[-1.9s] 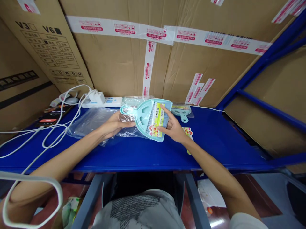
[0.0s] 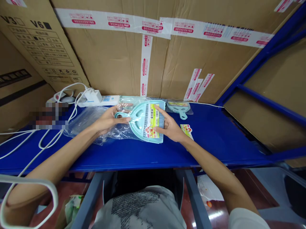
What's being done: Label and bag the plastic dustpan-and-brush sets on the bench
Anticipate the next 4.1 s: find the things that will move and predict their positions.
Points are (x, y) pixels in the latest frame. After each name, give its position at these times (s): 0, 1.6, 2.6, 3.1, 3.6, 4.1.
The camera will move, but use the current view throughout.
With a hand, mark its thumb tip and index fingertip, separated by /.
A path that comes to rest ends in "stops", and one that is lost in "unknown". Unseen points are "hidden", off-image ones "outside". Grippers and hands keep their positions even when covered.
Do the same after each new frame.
clear plastic bag: (134, 122) (141, 123) (148, 123) stops
left hand: (131, 118)/(132, 105) (130, 112)/(134, 113) unknown
right hand: (154, 129)/(154, 104) (162, 113)/(161, 114) (163, 111)/(164, 114) (160, 114)/(165, 105) (158, 118)/(162, 110) (156, 120)/(161, 111)

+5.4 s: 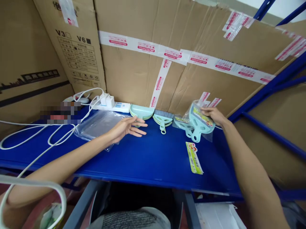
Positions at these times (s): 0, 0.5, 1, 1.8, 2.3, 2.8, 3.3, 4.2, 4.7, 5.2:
blue dustpan-and-brush set with label: (201, 120) (187, 122) (186, 123) (189, 123) stops
clear plastic bag: (201, 121) (188, 122) (186, 123) (190, 124) stops
light blue dustpan: (142, 111) (142, 111) (142, 111) (142, 114) (143, 113) (150, 122) (149, 144) (141, 143) stops
light green dustpan: hidden hidden hidden hidden hidden (169, 130) (173, 152) stops
left hand: (139, 116)/(145, 122) (141, 117)/(145, 125) (141, 117)/(144, 125) (139, 125)/(138, 122) (139, 119)/(136, 119) (148, 151)/(144, 149) (143, 176)/(138, 171) (143, 147)/(149, 146) (137, 140)/(148, 144) (139, 131)/(147, 133)
right hand: (201, 113)/(198, 111) (190, 117)/(189, 117) (187, 133)/(186, 128) unknown

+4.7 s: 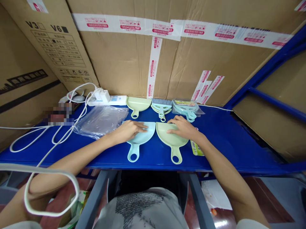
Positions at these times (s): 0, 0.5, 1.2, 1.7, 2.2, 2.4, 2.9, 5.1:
light blue hand brush: (162, 107) (162, 107) (161, 105) (171, 89) (187, 85) (188, 82) (157, 110) (158, 86)
green brush with grey bristles: hidden hidden (163, 103) (170, 85) (187, 80) (188, 78) (160, 89) (153, 100)
left hand: (137, 130)/(148, 133) (138, 122)/(145, 122) (139, 117)/(140, 117) (137, 114)/(140, 114) (158, 117)/(162, 118) (157, 116)/(161, 116) (151, 107)/(149, 95) (192, 179)/(195, 178)
right hand: (167, 131)/(168, 124) (166, 122)/(166, 118) (161, 109)/(162, 112) (189, 89)/(187, 93) (207, 90)/(202, 94) (207, 91)/(202, 95) (188, 95)/(183, 103) (166, 104)/(174, 111)

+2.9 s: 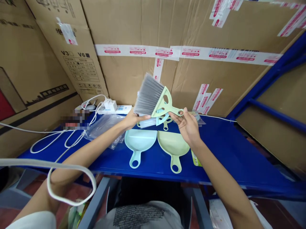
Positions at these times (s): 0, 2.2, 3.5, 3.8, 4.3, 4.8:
light blue hand brush: (158, 120) (159, 99) (156, 108) (145, 121) (139, 143) (138, 141)
green brush with grey bristles: (160, 102) (154, 111) (158, 121) (169, 122) (169, 147) (170, 145)
left hand: (152, 117)/(151, 106) (189, 188)/(193, 187) (149, 116)/(158, 110) (136, 123)/(149, 123) (128, 143)/(141, 147) (133, 170)/(139, 157)
right hand: (185, 107)/(181, 114) (165, 115)/(173, 121) (165, 116)/(171, 118) (177, 130)/(180, 126) (173, 164)/(170, 157) (172, 169)/(169, 157)

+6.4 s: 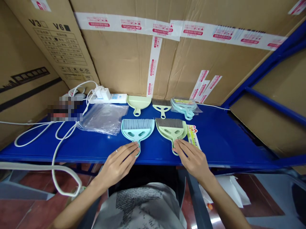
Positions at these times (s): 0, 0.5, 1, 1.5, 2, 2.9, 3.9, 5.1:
left hand: (134, 156)/(141, 150) (133, 156)/(141, 150) (135, 156)/(141, 146) (136, 156)/(142, 147) (138, 156)/(141, 148) (130, 146)/(144, 139) (140, 162)/(140, 148) (108, 137)/(110, 129)
right hand: (176, 147)/(172, 141) (176, 149)/(173, 146) (171, 156)/(170, 144) (176, 150)/(169, 141) (176, 149)/(168, 143) (176, 144)/(170, 139) (175, 154)/(174, 155) (163, 113)/(162, 116)

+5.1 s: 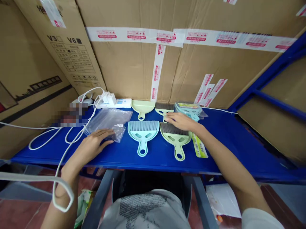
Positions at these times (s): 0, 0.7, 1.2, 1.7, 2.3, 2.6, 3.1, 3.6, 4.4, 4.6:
yellow-green label card: (199, 146) (200, 146) (203, 126) (158, 130) (142, 127) stops
yellow-green label card: hidden hidden (198, 147) (198, 147) (198, 147) (198, 147) (198, 147) (198, 141) (175, 129) (174, 129)
left hand: (114, 141)/(115, 133) (138, 96)/(138, 99) (150, 133)/(154, 132) (151, 119)/(156, 116) (144, 123)/(146, 125) (146, 130)/(148, 128) (145, 131)/(148, 129) (146, 116)/(145, 118) (147, 118)/(146, 121) (147, 119)/(146, 121)
right hand: (167, 118)/(167, 120) (199, 133)/(199, 133) (214, 118)/(217, 109) (168, 132)/(166, 130) (175, 122)/(175, 121) (180, 123)/(179, 124) (198, 136)/(201, 131) (202, 130)/(205, 132) (183, 128)/(181, 126) (181, 124)/(178, 121)

